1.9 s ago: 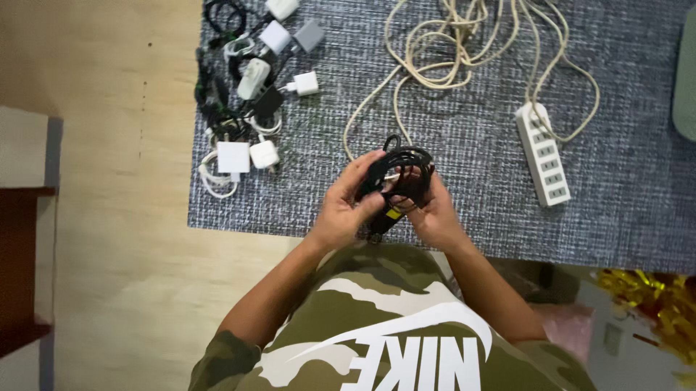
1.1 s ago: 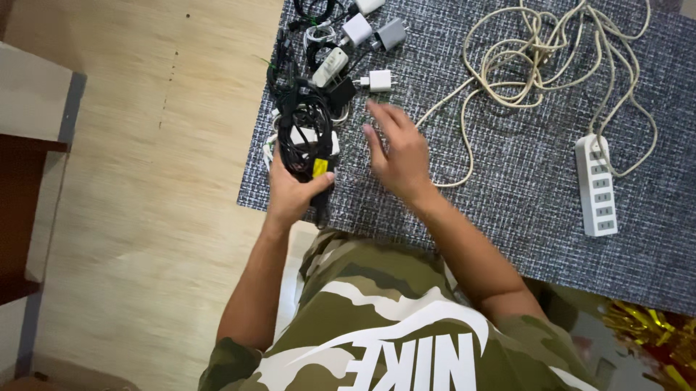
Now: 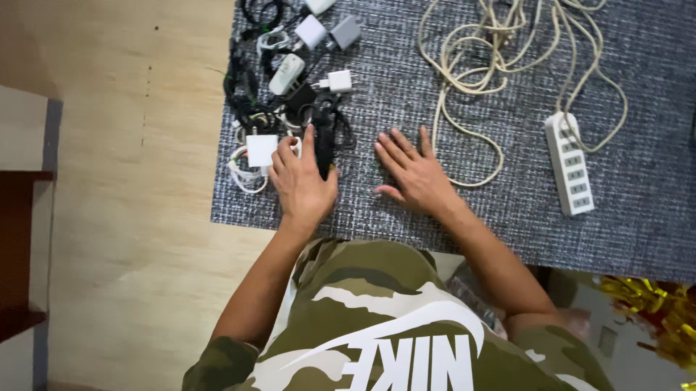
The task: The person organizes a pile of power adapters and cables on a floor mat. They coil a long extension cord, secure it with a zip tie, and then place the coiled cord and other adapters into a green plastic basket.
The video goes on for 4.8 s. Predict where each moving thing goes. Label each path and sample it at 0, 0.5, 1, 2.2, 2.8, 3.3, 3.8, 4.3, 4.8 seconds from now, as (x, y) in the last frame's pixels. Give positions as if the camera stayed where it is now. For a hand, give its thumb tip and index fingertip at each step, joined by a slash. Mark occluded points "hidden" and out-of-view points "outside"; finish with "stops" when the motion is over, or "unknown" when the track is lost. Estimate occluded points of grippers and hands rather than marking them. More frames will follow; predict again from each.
black power adapter with coiled cable and yellow label: (326, 143) (211, 217) stops
white power strip with long cream cord: (569, 164) (569, 164) (530, 136) (483, 134) (497, 158) (493, 157) (485, 150) (460, 142) (474, 151)
left hand: (336, 172)/(307, 127) (345, 168)/(297, 117) (397, 164)/(377, 126) (374, 154)/(372, 154) (294, 132)/(295, 137) (223, 132)/(228, 134) (309, 152)/(303, 143) (366, 129)/(339, 92) (369, 122)/(365, 118)
right hand: (376, 190)/(378, 145) (466, 148)/(478, 126) (498, 150)/(524, 122) (470, 150)/(495, 121) (435, 173)/(437, 152) (398, 174)/(395, 166) (458, 143)/(455, 136) (450, 165)/(478, 128) (468, 172)/(484, 147)

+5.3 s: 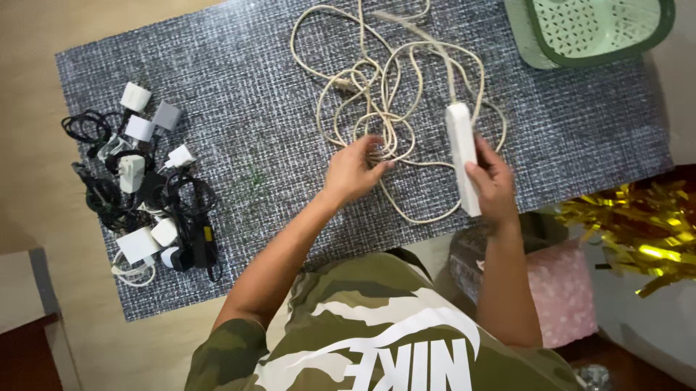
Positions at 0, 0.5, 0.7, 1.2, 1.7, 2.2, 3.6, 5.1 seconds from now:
white power strip with long cream cord: (463, 159) (459, 192) (458, 206) (453, 240) (466, 246) (463, 234) (300, 241) (291, 265)
left hand: (391, 163)/(380, 138) (408, 219)/(406, 200) (401, 231)/(408, 225) (399, 257)/(409, 255) (405, 166)/(397, 154) (426, 207)/(442, 198) (315, 233)/(315, 216) (283, 251)/(296, 261)
right hand: (469, 164)/(473, 135) (466, 195)/(463, 162) (463, 213)/(464, 178) (456, 250)/(462, 212) (472, 251)/(470, 223) (473, 247)/(470, 206) (371, 238)/(384, 208) (380, 218)/(365, 222)

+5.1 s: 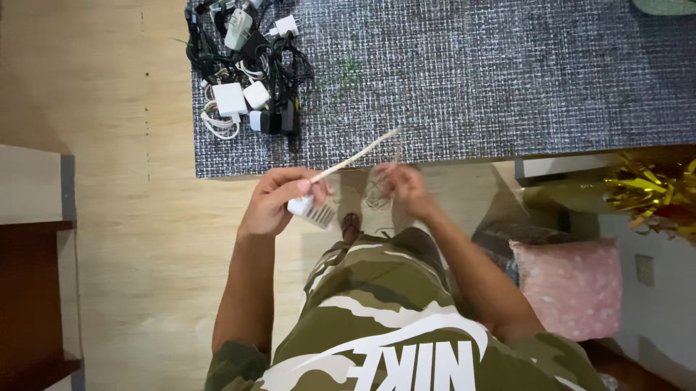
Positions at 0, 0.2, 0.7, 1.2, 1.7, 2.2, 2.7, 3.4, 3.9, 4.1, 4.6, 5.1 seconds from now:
white power strip with long cream cord: (310, 210) (340, 208) (347, 204) (299, 190) (341, 211) (355, 191) (343, 193) (345, 212) (282, 204) (322, 200) (356, 191) (361, 176)
left hand: (308, 184)/(320, 196) (342, 197)/(350, 211) (320, 168)/(339, 173) (226, 143)/(251, 102) (352, 186)/(373, 166) (357, 178)/(372, 189) (337, 170)/(361, 183) (219, 151)/(236, 173) (228, 145)/(248, 145) (304, 154)/(321, 161) (349, 184)/(356, 209) (342, 177)/(341, 206)
right hand: (392, 170)/(377, 176) (441, 135)/(422, 128) (407, 125)/(395, 118) (413, 184)/(403, 175) (381, 187)/(364, 169) (376, 182)/(370, 154) (394, 151)/(393, 150) (388, 171)/(378, 178) (392, 213)/(387, 211) (372, 219)/(369, 212) (371, 177)/(362, 145) (377, 130)/(384, 131)

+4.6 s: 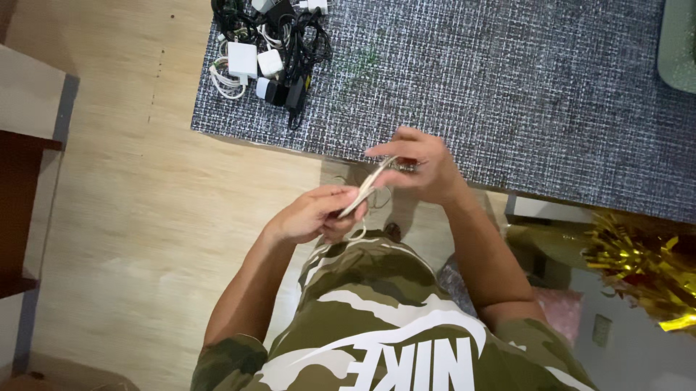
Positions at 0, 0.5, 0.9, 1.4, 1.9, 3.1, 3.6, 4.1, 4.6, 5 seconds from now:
white power strip with long cream cord: (357, 198) (363, 184) (325, 235) (242, 179) (348, 189) (246, 181) (345, 189) (349, 201) (334, 217) (267, 168)
left hand: (351, 190)/(354, 215) (346, 181)/(340, 209) (228, 162)/(231, 193) (168, 141)/(189, 153) (334, 171)/(344, 198) (157, 137)/(175, 145) (346, 180)/(363, 183) (351, 190)/(356, 210) (275, 169)/(280, 196) (160, 127)/(174, 143)
right hand: (373, 187)/(370, 154) (386, 143)/(392, 146) (396, 176)/(396, 183) (393, 205)/(388, 206) (361, 178)/(355, 164) (383, 199)/(382, 198) (353, 195)/(359, 187) (352, 202)/(365, 176) (369, 162)/(358, 169) (385, 195)/(379, 193)

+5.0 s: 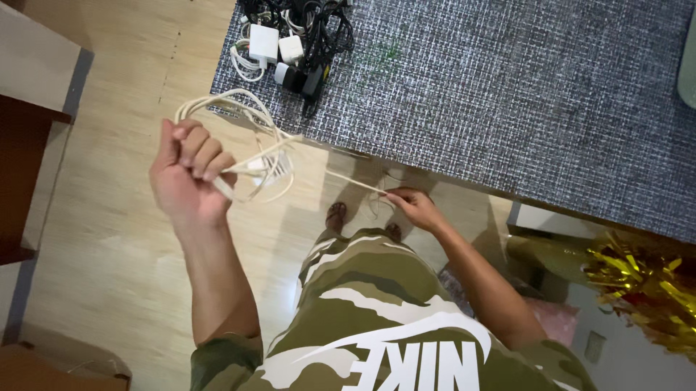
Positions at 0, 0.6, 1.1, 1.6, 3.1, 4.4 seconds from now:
white power strip with long cream cord: (269, 167) (356, 197) (364, 200) (343, 213) (361, 215) (269, 174)
left hand: (161, 122)/(175, 139) (360, 183)/(374, 191) (370, 193)/(375, 208) (287, 163)/(292, 194) (368, 190)/(380, 212) (213, 137)/(231, 148)
right hand: (388, 198)/(382, 196) (378, 191)/(378, 181) (372, 195)/(393, 172) (396, 167)/(382, 176) (376, 206)/(394, 182) (395, 228)/(390, 224)

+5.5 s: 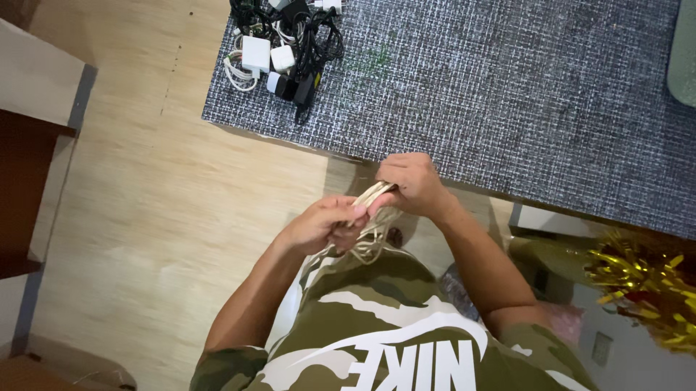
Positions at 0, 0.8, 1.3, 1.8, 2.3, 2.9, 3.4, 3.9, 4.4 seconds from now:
white power strip with long cream cord: (370, 215) (294, 174) (349, 191) (369, 214) (370, 216) (298, 173) (347, 192) (368, 210) (337, 183)
left hand: (360, 205)/(359, 221) (203, 121)/(219, 129) (357, 183)/(370, 180) (367, 197)/(375, 209) (360, 200)/(351, 214) (205, 123)/(219, 133) (354, 182)/(366, 182) (362, 191)/(362, 205) (275, 131)/(291, 141)
right hand: (367, 213)/(384, 184) (389, 201)/(386, 197) (363, 215)/(364, 206) (373, 208)/(374, 170) (384, 188)/(376, 176) (385, 204)/(376, 190) (363, 207)/(363, 192) (377, 183)/(382, 166) (376, 194)/(369, 186)

